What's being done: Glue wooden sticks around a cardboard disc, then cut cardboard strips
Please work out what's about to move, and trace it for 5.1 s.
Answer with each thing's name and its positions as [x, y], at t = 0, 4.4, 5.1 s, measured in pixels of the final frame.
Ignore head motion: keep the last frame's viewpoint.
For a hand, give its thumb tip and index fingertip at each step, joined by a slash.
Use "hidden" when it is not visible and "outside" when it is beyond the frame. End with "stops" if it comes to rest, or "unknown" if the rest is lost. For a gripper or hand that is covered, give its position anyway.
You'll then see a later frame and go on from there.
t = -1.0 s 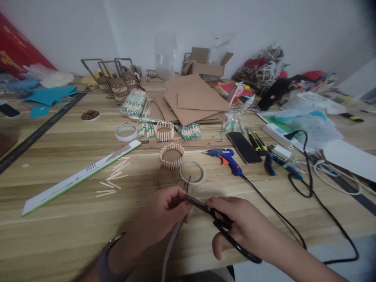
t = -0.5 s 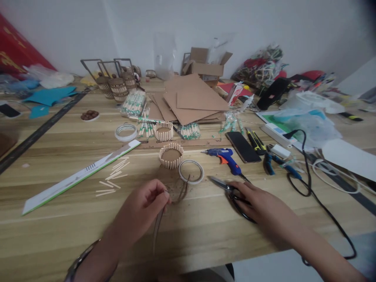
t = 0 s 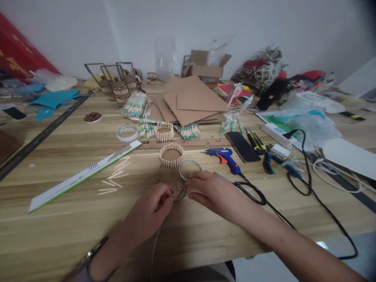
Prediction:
taped cardboard strip: [157, 233] [169, 182] [170, 179]
curled cardboard strip offcut: [183, 191] [143, 161] [143, 161]
left hand: [171, 198]/[173, 202] [148, 162]/[140, 169] [169, 174]/[167, 184]
right hand: [193, 192]/[189, 188] [255, 270]/[247, 269] [174, 181]/[179, 191]

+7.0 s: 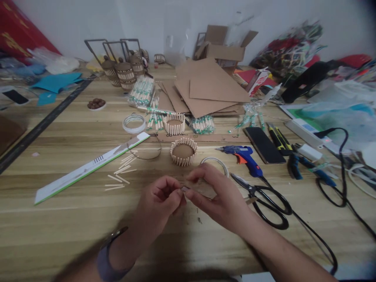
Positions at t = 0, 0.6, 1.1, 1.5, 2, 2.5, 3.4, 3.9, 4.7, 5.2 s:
taped cardboard strip: [184, 189] [190, 196] [195, 197] [202, 195] [195, 195] [189, 185] [186, 178] [188, 181] [192, 188] [173, 171]
white tape backing strip: hidden hidden hidden hidden hidden [198, 187] [287, 180] outside hidden hidden
left hand: [185, 192]/[179, 194] [185, 197]/[183, 201] [183, 199]/[187, 202] [182, 199]/[185, 203] [183, 197]/[186, 200] [177, 184]/[172, 184] [174, 182]/[166, 177] unknown
right hand: [188, 189]/[190, 189] [190, 189]/[190, 199] [192, 191]/[190, 200] [193, 192]/[185, 197] [193, 192]/[190, 198] [208, 185]/[210, 195] [302, 199]/[299, 202] outside [213, 198]/[207, 198] [196, 166]/[193, 168]

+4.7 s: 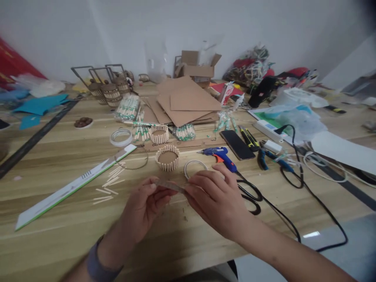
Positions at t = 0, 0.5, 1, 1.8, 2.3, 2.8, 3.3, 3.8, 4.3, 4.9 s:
taped cardboard strip: [172, 186] [155, 174] [149, 172] [148, 160] [164, 183] [163, 191] [163, 192] [163, 192] [163, 194] [160, 199]
cardboard disc ringed with wooden sticks: [167, 157] [166, 158] [167, 158] [164, 175] [154, 174] [155, 175] [156, 176] [156, 176] [158, 178] [156, 181]
left hand: [162, 185]/[159, 182] [146, 183]/[139, 183] [146, 174]/[144, 174] [152, 183]/[157, 165] [149, 189]/[150, 162] [150, 193]/[149, 159] [147, 189]/[151, 161] [148, 188]/[151, 162] [148, 183]/[149, 163] [147, 187]/[147, 162]
right hand: [189, 191]/[184, 192] [177, 168]/[175, 170] [170, 168]/[171, 172] [159, 165]/[160, 172] [176, 187]/[185, 197] [173, 193]/[180, 202] [173, 195]/[180, 203] [172, 195]/[181, 203] [171, 195]/[177, 204] [166, 193]/[168, 201]

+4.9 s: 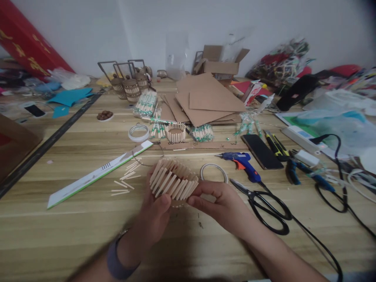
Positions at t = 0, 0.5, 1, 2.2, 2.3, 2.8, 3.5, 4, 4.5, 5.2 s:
taped cardboard strip: [180, 203] [194, 210] [176, 202] [186, 203] [186, 204] [181, 205] [180, 201] [182, 195] [185, 192] [196, 194]
cardboard disc ringed with wooden sticks: [174, 182] [176, 193] [176, 181] [178, 178] [178, 179] [179, 179] [180, 175] [170, 172] [166, 169] [175, 178]
left hand: [168, 190]/[166, 161] [178, 216]/[161, 170] [159, 182]/[164, 158] [175, 197]/[180, 173] [177, 200]/[181, 178] [168, 193]/[169, 163] [161, 185]/[158, 167] [170, 190]/[157, 163] [155, 178]/[159, 157] [157, 189]/[169, 164]
right hand: [185, 198]/[186, 206] [184, 197]/[183, 200] [183, 202]/[186, 198] [188, 190]/[191, 197] [188, 190]/[190, 197] [187, 197]/[188, 186] [188, 192]/[192, 184] [189, 194]/[190, 189] [194, 188]/[198, 195] [195, 190]/[199, 197]

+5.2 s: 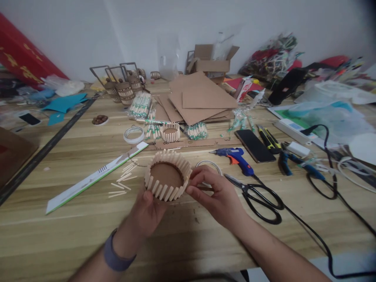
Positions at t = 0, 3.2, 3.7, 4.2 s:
taped cardboard strip: [187, 190] [178, 210] [183, 219] hidden
right hand: [187, 186]/[191, 192] [187, 194]/[193, 203] [185, 210]/[202, 207] [190, 183]/[193, 181]

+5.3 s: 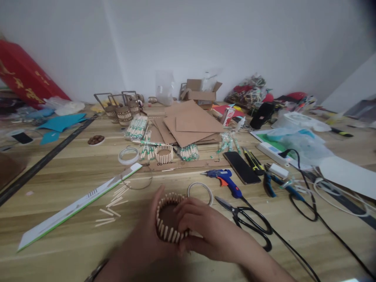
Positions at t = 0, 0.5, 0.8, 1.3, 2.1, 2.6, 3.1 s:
black scissors: [242, 215] [242, 215] [242, 215] [242, 215] [242, 215] [235, 215] [238, 196]
cardboard disc ringed with wooden sticks: [172, 218] [177, 169] stops
small cardboard sheet: [194, 121] [194, 121] [194, 121] [193, 121] [160, 184] [182, 252] [180, 221]
left hand: [186, 250]/[161, 184] [166, 213]/[159, 188] [169, 221]/[171, 202] [172, 230]/[175, 214] [168, 231]/[182, 212] [170, 277]/[182, 246] [188, 240]/[188, 213]
right hand: [174, 247]/[181, 243] [177, 181]/[179, 180] [175, 183]/[178, 177] [197, 136]/[198, 131] unknown

